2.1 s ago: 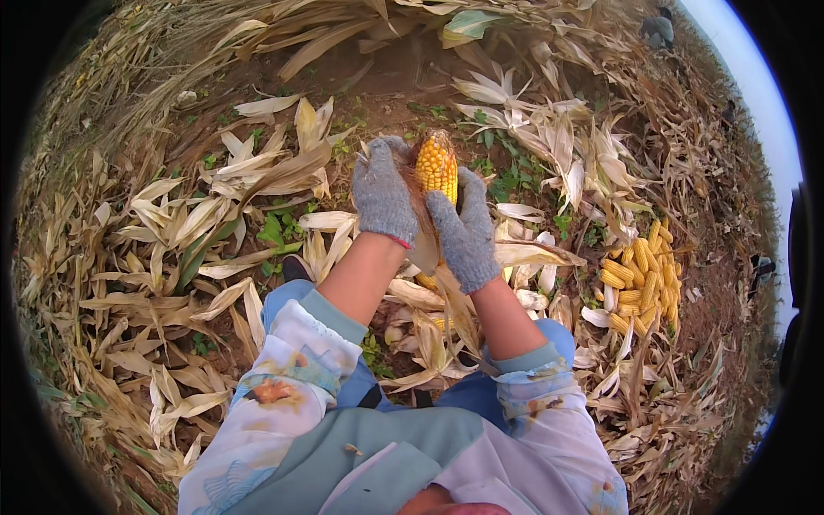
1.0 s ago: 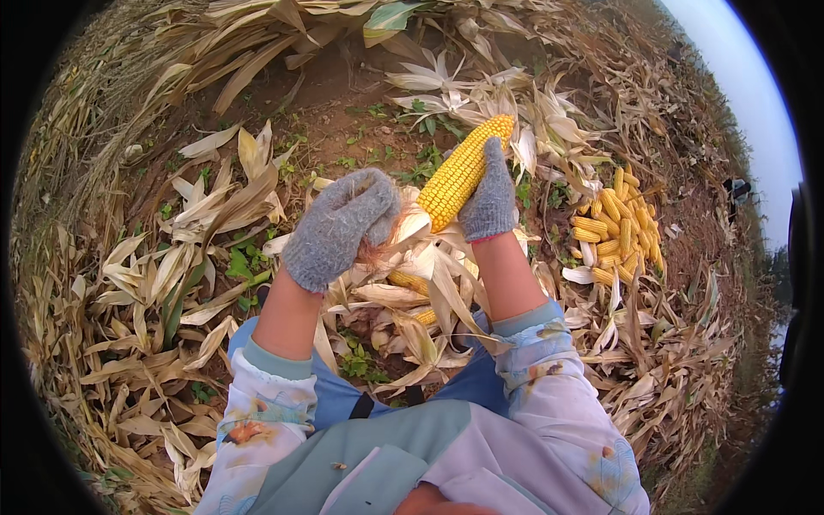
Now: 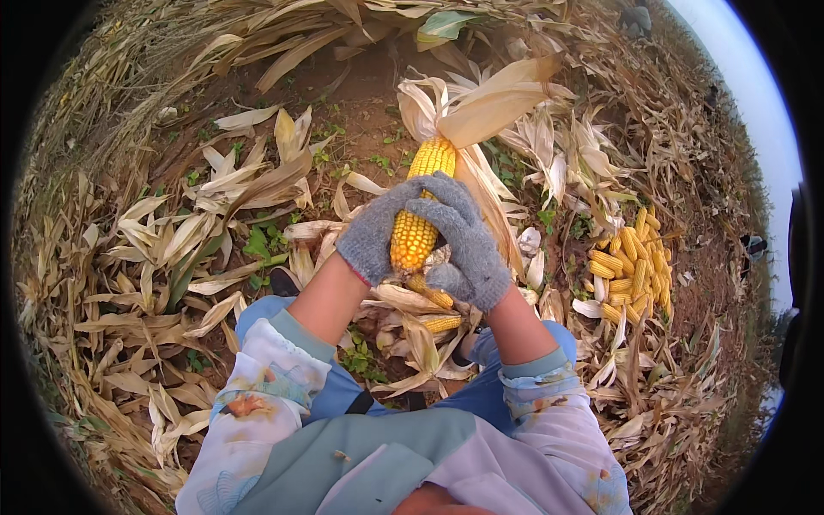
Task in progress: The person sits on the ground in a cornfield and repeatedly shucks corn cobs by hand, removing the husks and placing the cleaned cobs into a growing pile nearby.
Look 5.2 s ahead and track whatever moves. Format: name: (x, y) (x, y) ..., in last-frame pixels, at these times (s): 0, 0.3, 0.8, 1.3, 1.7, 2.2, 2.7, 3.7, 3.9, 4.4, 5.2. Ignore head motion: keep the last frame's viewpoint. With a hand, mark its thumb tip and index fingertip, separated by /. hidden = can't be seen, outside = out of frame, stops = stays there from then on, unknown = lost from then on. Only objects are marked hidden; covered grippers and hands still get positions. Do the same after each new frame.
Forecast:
large yellow corn cob: (422, 203) (430, 207) (452, 249) (463, 246) (461, 243) (460, 263) (439, 223) (463, 172) (483, 173) (508, 196) hidden
pale dry corn husk: (470, 116) (464, 120) (513, 136) (522, 127) (529, 139) (579, 156) (480, 71) (330, 87) stops
left hand: (409, 179)/(436, 183) (449, 231)/(437, 196) (456, 287)/(450, 218) (459, 292)/(452, 242) (464, 285)/(453, 244) (469, 271)/(467, 275) (456, 245)/(446, 227) (453, 233)/(428, 203) (450, 238)/(441, 212) (414, 211)/(414, 207) (353, 144)/(364, 124)
right hand: (419, 263)/(423, 201) (453, 193)/(446, 182) (506, 162)/(489, 162) (522, 152)/(501, 159) (529, 158)/(510, 162) (576, 156)/(557, 153) (485, 155)/(495, 123) (447, 191)/(438, 179) (486, 172)/(467, 168) (534, 181)/(512, 187) (566, 171)/(553, 160)

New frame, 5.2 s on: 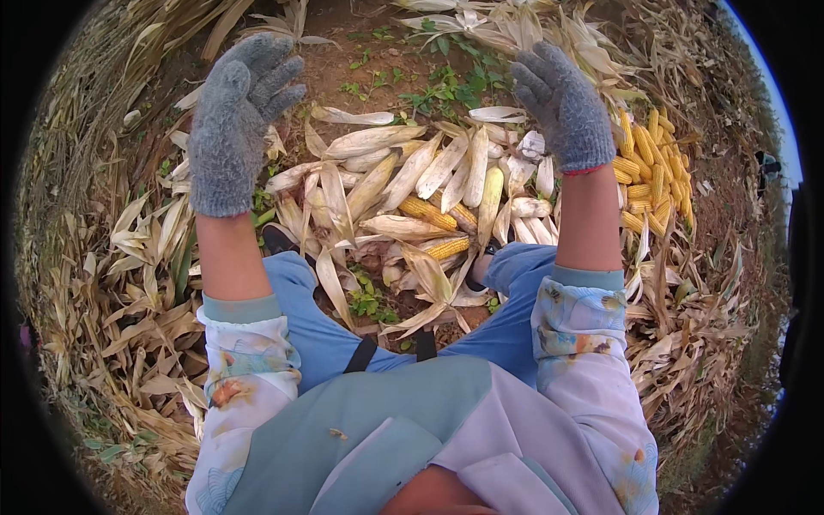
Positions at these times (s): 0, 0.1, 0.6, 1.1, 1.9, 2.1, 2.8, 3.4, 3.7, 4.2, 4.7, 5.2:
tapered yellow corn cob: (412, 174) (412, 174) (412, 174) (412, 174) (431, 114) (465, 10) (333, 119) (323, 124) (324, 125) (329, 115) (354, 125) (381, 115)
left hand: (263, 80)/(280, 54) (299, 98)/(284, 74) (263, 96)/(251, 68) (272, 112)/(256, 80) (305, 105)/(290, 81) (290, 93)/(288, 79) (262, 87)/(286, 74) (263, 95)/(275, 76) (263, 86)/(273, 75) (270, 84)/(295, 74) (294, 93)/(309, 90) (292, 95)/(299, 94)
right hand: (554, 57)/(537, 47) (544, 56)/(528, 48) (444, 117)/(450, 102) (406, 199)/(422, 200) (423, 123)/(415, 125) (459, 69)/(457, 43) (367, 183)/(380, 117) (366, 185)/(384, 109) (370, 177)/(385, 106) (378, 163)/(387, 96) (355, 165)/(398, 83) (365, 125)/(368, 107)

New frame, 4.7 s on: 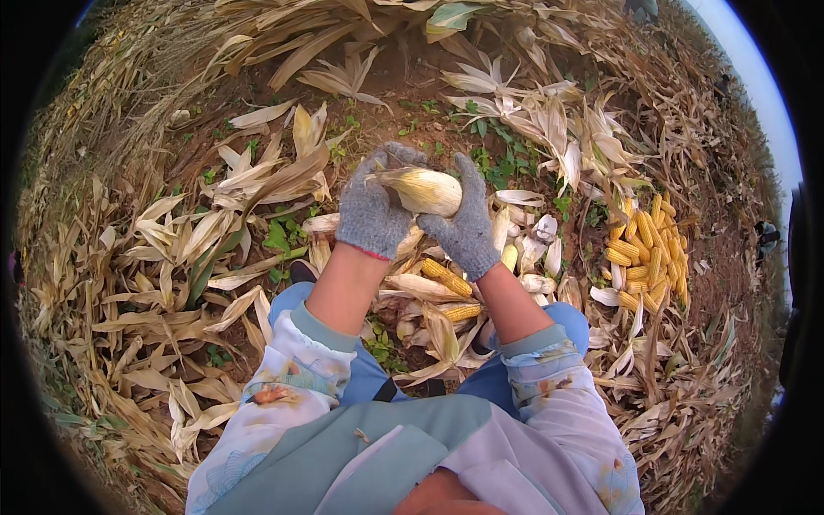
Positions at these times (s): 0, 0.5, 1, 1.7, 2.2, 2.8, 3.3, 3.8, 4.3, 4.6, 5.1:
tapered yellow corn cob: (425, 191) (449, 187) (502, 181) (479, 170) (532, 169) (466, 193) (437, 197) (431, 185) (462, 184) (483, 167) (559, 167)
cream corn husk bundle: hidden hidden hidden hidden (486, 224) (476, 285) (485, 292) (456, 234) (425, 175) (451, 188) (486, 175)
left hand: (378, 150)/(394, 151) (379, 152)/(388, 154) (438, 187)/(451, 200) (413, 180)/(428, 188) (425, 218)/(442, 224) (428, 165)/(427, 150) (408, 151)/(431, 153) (375, 148)/(407, 145) (383, 154)/(416, 145) (398, 157)/(426, 157) (366, 151)/(386, 160)
right hand: (414, 222)/(458, 162) (428, 192)/(429, 176) (517, 154)/(489, 140) (467, 178)/(451, 176) (563, 139)/(543, 142) (442, 200)/(468, 171) (423, 225)/(444, 173) (432, 210)/(467, 157) (438, 190)/(463, 161) (492, 165)/(482, 161) (598, 164)/(575, 155)

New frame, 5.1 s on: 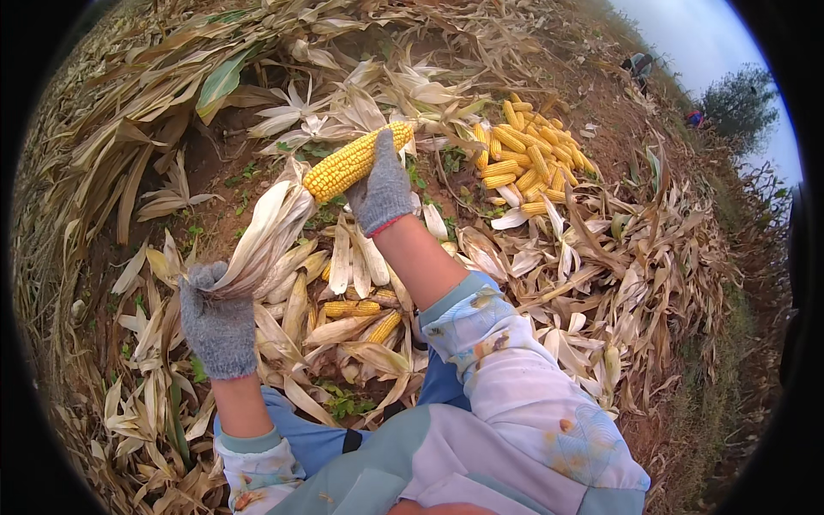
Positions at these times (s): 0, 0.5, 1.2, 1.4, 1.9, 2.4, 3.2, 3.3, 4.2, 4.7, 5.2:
tapered yellow corn cob: (357, 160) (294, 205) (270, 189) (275, 186) (285, 183) (296, 216) (248, 281) (237, 284) (185, 290) (176, 299) (228, 290)
cream corn husk bundle: (268, 236) (319, 350) (320, 349) (319, 355) (302, 366) (249, 306) (158, 317) stops
left hand: (181, 281)/(195, 280) (301, 261)/(265, 219) (269, 257)/(269, 243) (273, 258)/(274, 244) (301, 263)/(292, 253) (314, 301)/(301, 285) (189, 247)/(204, 246) (169, 253)/(186, 253) (114, 307)/(131, 283) (107, 320)/(124, 289) (153, 278)/(179, 258)
right hand: (385, 133)/(363, 139) (282, 205)/(288, 182) (256, 245)/(277, 188) (258, 242)/(288, 193) (265, 226)/(285, 188) (284, 214)/(276, 225) (266, 312)/(265, 287) (274, 320)/(271, 295) (305, 207)/(298, 216) (349, 155)/(346, 146) (266, 330)/(258, 280)

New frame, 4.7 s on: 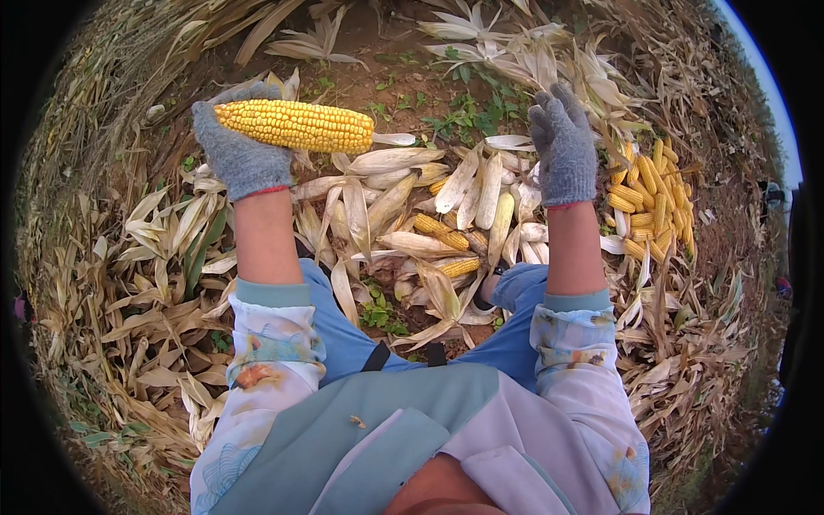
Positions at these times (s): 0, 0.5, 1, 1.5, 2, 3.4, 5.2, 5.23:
tapered yellow corn cob: (296, 125) (369, 144) (430, 122) (611, 135) hidden hidden hidden hidden
corn ear with dark silk: (390, 205) (390, 205) (390, 205) (390, 205) (390, 205) (396, 139) stops
left hand: (199, 111)/(240, 88) (287, 90)/(332, 85) (409, 115)/(398, 122) (374, 123)/(374, 130) (337, 103)/(339, 92) (333, 105)/(329, 97) (393, 98)/(398, 93) (391, 99)/(398, 95)
right hand: (556, 98)/(553, 89) (387, 205)/(402, 154) (459, 139)/(426, 151) (618, 136)/(601, 130) (527, 109)/(517, 105) (394, 142)/(410, 119) (392, 160)/(408, 120) (392, 160)/(408, 121)

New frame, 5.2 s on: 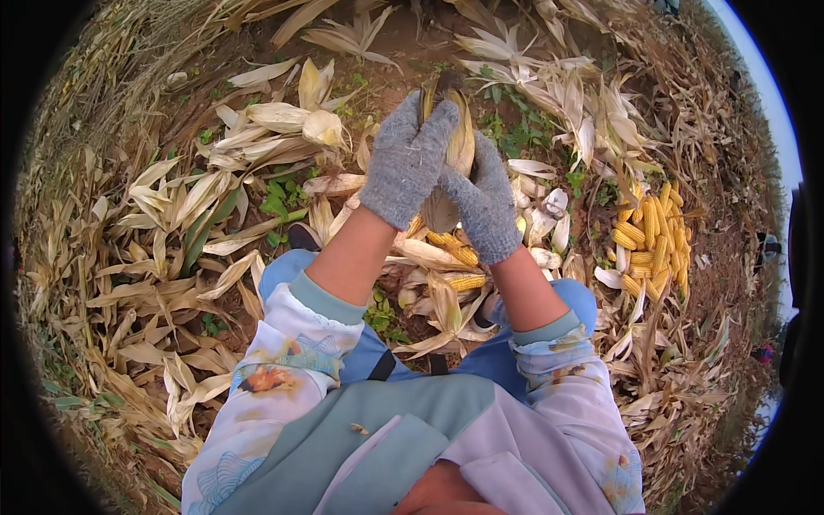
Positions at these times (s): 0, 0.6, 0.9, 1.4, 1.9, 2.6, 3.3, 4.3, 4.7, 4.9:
corn ear with dark silk: (447, 148) (457, 154) (458, 155) (463, 158) (466, 158) (461, 155) (547, 148) (506, 174) (475, 183) (474, 176)
left hand: (451, 110)/(453, 106) (445, 114)/(439, 109) (432, 108)/(430, 105) (463, 122)/(456, 111) (443, 106)/(442, 106) (394, 94)/(400, 98) (454, 141)/(472, 147) (450, 155)/(442, 135) (456, 135)/(462, 130) (448, 131)/(455, 128)
right hand: (438, 170)/(454, 133) (440, 175)/(463, 139) (442, 174)/(469, 138) (450, 172)/(472, 138) (454, 167)/(476, 136) (480, 145)/(457, 140) (571, 118)/(541, 115) (480, 160)/(505, 139) (444, 198)/(460, 137) (444, 197)/(466, 143)

